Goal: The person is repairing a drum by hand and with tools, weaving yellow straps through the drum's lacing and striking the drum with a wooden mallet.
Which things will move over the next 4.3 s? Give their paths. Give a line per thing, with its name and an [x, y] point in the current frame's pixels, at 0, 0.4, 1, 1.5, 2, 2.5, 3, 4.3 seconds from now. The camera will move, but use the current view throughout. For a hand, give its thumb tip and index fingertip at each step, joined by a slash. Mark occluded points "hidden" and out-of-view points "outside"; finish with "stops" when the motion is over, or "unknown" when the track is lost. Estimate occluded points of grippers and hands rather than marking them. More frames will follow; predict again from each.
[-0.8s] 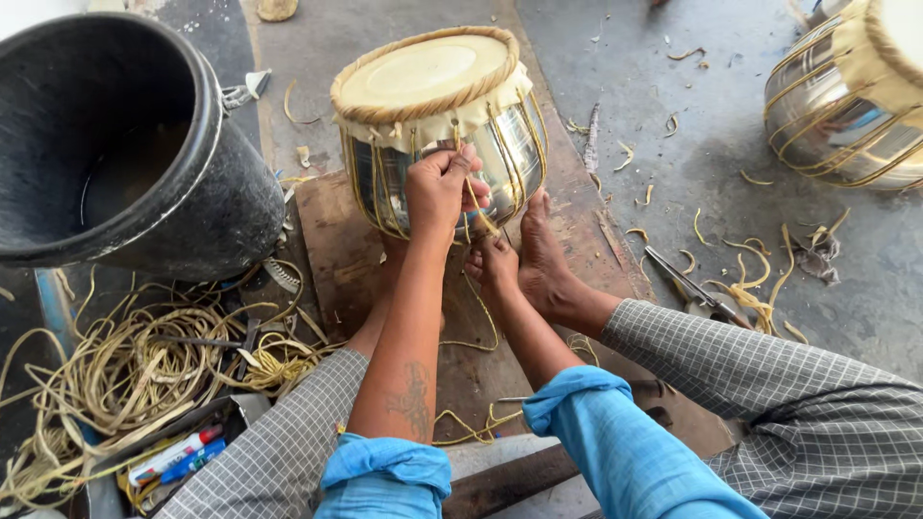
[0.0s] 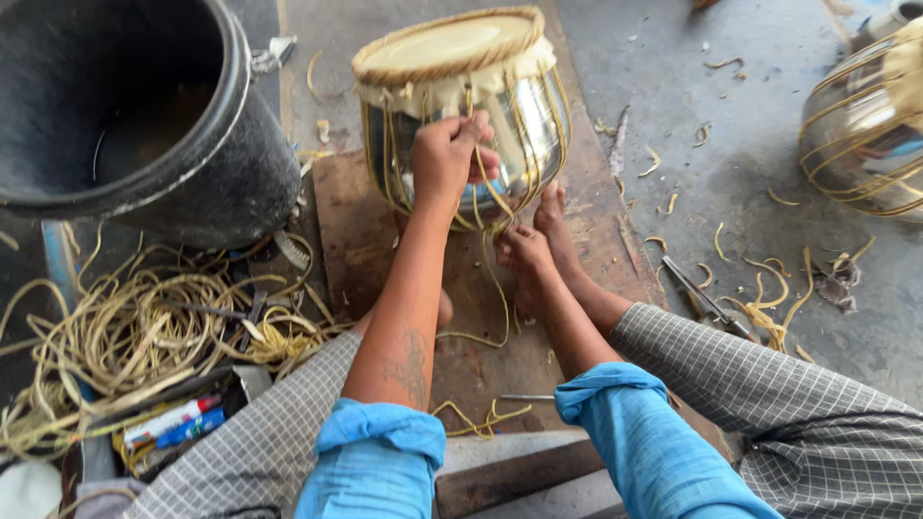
steel tabla drum with cream head: [461, 115] [452, 113] [459, 114] [460, 120] [473, 141] [482, 155] [464, 223] [462, 143]
yellow lacing strap: [499, 288] [500, 292] [490, 281] [483, 286] [498, 367] [514, 391] [482, 351] [478, 327]
dark wooden mallet stick: [519, 477] [519, 477] [519, 477] [519, 477] [519, 477] [519, 477] [519, 477] [636, 392]
left hand: [481, 111]/[490, 135] [469, 97]/[478, 122] [471, 112]/[477, 132] [459, 115]/[460, 136] [476, 168]/[480, 186] [487, 214]/[496, 223] [460, 251]/[461, 265] [464, 243]/[473, 247]
right hand: [500, 236]/[500, 238] [493, 232]/[495, 232] [499, 236]/[504, 236] [519, 268]/[530, 246] [551, 505]/[556, 493] [563, 516]/[572, 516] [585, 398]/[598, 368] [656, 451]/[638, 385]

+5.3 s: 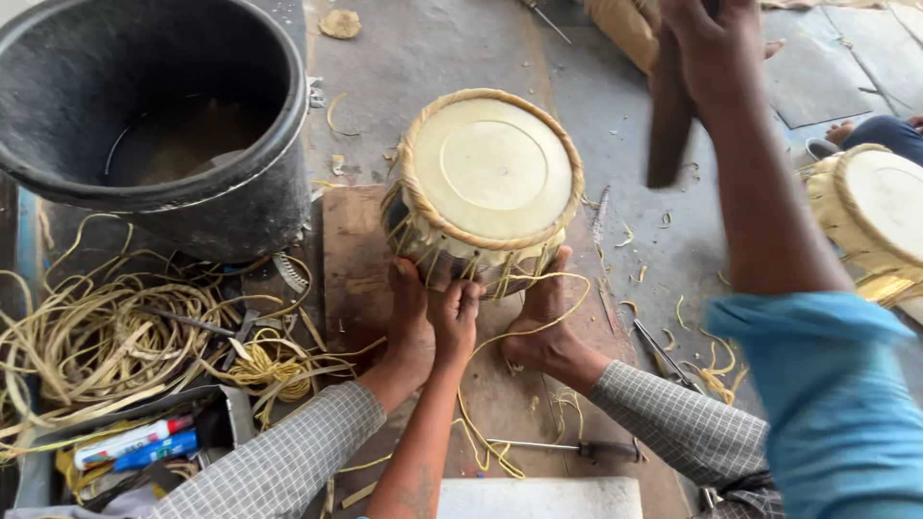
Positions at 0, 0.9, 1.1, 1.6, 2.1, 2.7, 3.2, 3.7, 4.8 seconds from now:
steel tabla drum with cream head: [483, 190] [478, 194] [477, 203] [483, 190] [484, 202] [492, 203] [492, 213] [487, 204] [493, 204]
yellow lacing strap: [526, 332] [517, 329] [524, 328] [527, 325] [530, 330] [529, 334] [532, 337] [535, 298] [533, 306]
dark wooden mallet stick: [674, 79] [493, 91] [437, 113] [522, 80] [515, 124] [536, 96] [517, 117] [488, 336] [598, 447]
left hand: [474, 286]/[477, 290] [480, 287]/[485, 290] [478, 288]/[482, 289] [481, 295]/[484, 297] [485, 290]/[488, 293] [487, 295]/[490, 297] [485, 299]/[488, 303] [481, 309]/[480, 320] [488, 315]/[493, 319]
right hand: [640, 49]/outside [444, 105]/[439, 29] [446, 151]/[422, 88] [474, 78]/[495, 38] [495, 121]/[514, 109] [514, 106]/[521, 69] [499, 141]/[489, 80] [550, 369]/[527, 331] [482, 165]/[481, 129]

